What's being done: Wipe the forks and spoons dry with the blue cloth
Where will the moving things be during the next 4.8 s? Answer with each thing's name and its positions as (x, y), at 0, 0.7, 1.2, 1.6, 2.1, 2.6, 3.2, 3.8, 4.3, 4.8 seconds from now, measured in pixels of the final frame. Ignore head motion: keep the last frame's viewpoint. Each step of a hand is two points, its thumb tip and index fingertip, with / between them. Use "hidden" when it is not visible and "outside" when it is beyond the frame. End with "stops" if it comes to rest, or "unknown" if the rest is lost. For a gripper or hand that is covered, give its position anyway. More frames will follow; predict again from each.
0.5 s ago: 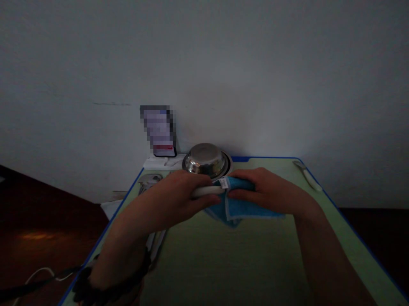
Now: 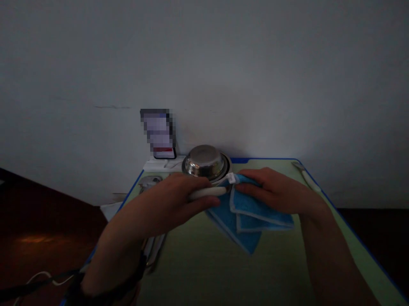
white-handled fork: (217, 191) (230, 174) (230, 171) (222, 158) (208, 167) (196, 176) (208, 172) (241, 192) (230, 177) (211, 169)
blue cloth: (249, 212) (246, 159) (237, 157) (250, 151) (238, 148) (213, 146) (223, 151) (266, 141) (245, 144) (277, 134)
left hand: (220, 202)/(219, 196) (242, 175)/(235, 191) (236, 172)/(233, 187) (224, 168)/(219, 185) (241, 195)/(242, 197) (207, 179)/(206, 180) (217, 173)/(217, 181) (248, 211)/(224, 220) (229, 188)/(214, 213) (200, 177)/(184, 209)
right hand: (237, 189)/(226, 187) (258, 142)/(252, 149) (249, 145)/(243, 149) (269, 141)/(251, 148) (248, 144)/(238, 150) (221, 143)/(216, 146) (235, 142)/(224, 149) (265, 139)/(258, 132) (242, 150)/(237, 141) (308, 117)/(280, 112)

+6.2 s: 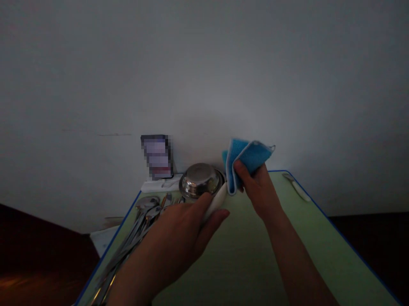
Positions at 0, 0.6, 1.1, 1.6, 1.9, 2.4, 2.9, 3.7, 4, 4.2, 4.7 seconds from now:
white-handled fork: (219, 196) (201, 197) (192, 207) (202, 209) (199, 205) (204, 211) (208, 207) (205, 207) (200, 205) (202, 201) (199, 200)
blue cloth: hidden (242, 172) (217, 210) (231, 205) (227, 214) (240, 234) (242, 222) (244, 225) (239, 225) (237, 216) (234, 207)
left hand: (223, 215)/(214, 209) (199, 206)/(192, 219) (203, 209)/(207, 215) (200, 211)/(201, 218) (202, 205)/(202, 221) (208, 216)/(209, 218) (205, 214)/(204, 220) (214, 210)/(208, 218) (209, 206)/(204, 218) (211, 203)/(205, 216) (214, 199)/(206, 217)

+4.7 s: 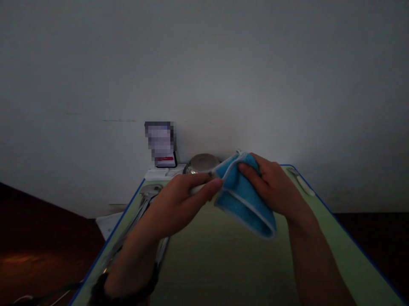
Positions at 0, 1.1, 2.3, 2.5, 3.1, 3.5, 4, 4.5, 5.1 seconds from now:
white-handled fork: (206, 185) (238, 215) (238, 220) stops
blue cloth: (243, 194) (247, 202) (242, 193) stops
left hand: (222, 184)/(213, 202) (239, 219)/(239, 230) (240, 222)/(239, 234) (241, 225)/(241, 235) (240, 223)/(241, 237) (240, 224)/(241, 236) stops
right hand: (240, 166)/(241, 176) (266, 193)/(249, 192) (241, 207)/(240, 200) (241, 202)/(238, 198) (249, 192)/(240, 196) (240, 205)/(237, 199) (240, 208)/(241, 202) (239, 204)/(239, 201) (245, 194)/(238, 195)

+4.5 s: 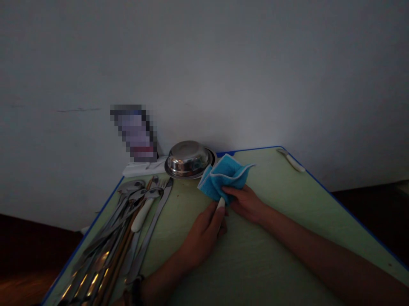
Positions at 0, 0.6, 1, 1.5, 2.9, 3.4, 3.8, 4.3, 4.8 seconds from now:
white-handled fork: (221, 203) (221, 203) (221, 205) (221, 202) (213, 192) (224, 202) (226, 203) (229, 202) (231, 223)
blue cloth: (224, 177) (226, 177) (225, 178) (228, 179) (237, 172) (227, 178) (228, 177) (231, 176) (227, 179)
left hand: (224, 208)/(227, 220) (224, 207)/(227, 219) (226, 209)/(227, 221) (222, 205)/(226, 219) (212, 202)/(217, 221) (226, 214)/(224, 234) (227, 216)/(226, 236) (231, 218)/(229, 234) (230, 215)/(230, 227)
right hand: (222, 188)/(222, 184) (228, 176)/(222, 179) (222, 186)/(220, 177) (227, 181)/(222, 177) (245, 168)/(229, 170) (230, 176)/(222, 175) (231, 175)/(223, 173) (235, 171)/(229, 171) (226, 182)/(221, 187)

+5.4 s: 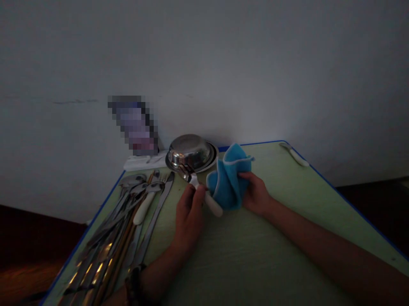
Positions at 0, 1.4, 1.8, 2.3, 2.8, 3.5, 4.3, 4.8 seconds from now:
white-handled fork: (203, 190) (207, 189) (199, 182) (197, 182) (198, 185) (202, 191) (200, 190) (205, 188)
blue cloth: (230, 178) (234, 212) (223, 217) (224, 214) (229, 207) (230, 192) (228, 188) (233, 186)
left hand: (204, 188)/(206, 197) (211, 189)/(208, 192) (210, 188)/(209, 188) (208, 186)/(205, 196) (208, 187)/(203, 192) (204, 185)/(201, 187) (203, 184)/(201, 189) (204, 184)/(205, 188)
right hand: (236, 172)/(229, 170) (220, 188)/(213, 190) (222, 183)/(212, 180) (232, 178)/(232, 179) (237, 163)/(231, 171) (244, 168)/(244, 171) (238, 173)/(240, 174) (244, 178)/(245, 171)

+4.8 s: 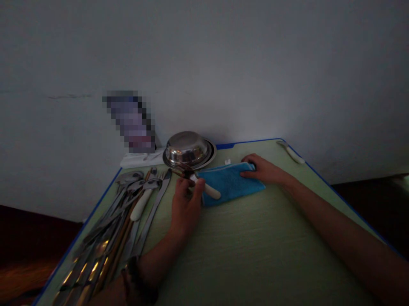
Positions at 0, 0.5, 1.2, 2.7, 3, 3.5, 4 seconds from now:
white-handled fork: (202, 184) (208, 186) (201, 184) (200, 156) (194, 145) (184, 127) (137, 113)
blue cloth: (230, 183) (232, 190) (233, 206) (246, 185) (235, 192) (223, 174) (230, 163)
left hand: (202, 180)/(202, 184) (213, 185)/(205, 189) (205, 173)/(204, 176) (186, 146)/(188, 159) (200, 149)/(200, 160) (168, 105)/(182, 123) (122, 94)/(137, 107)
right hand: (241, 175)/(243, 168) (234, 172)/(223, 181) (226, 199)/(226, 192) (229, 175)/(221, 173) (205, 171)/(212, 180) (209, 149)/(208, 159) (220, 142)/(227, 153)

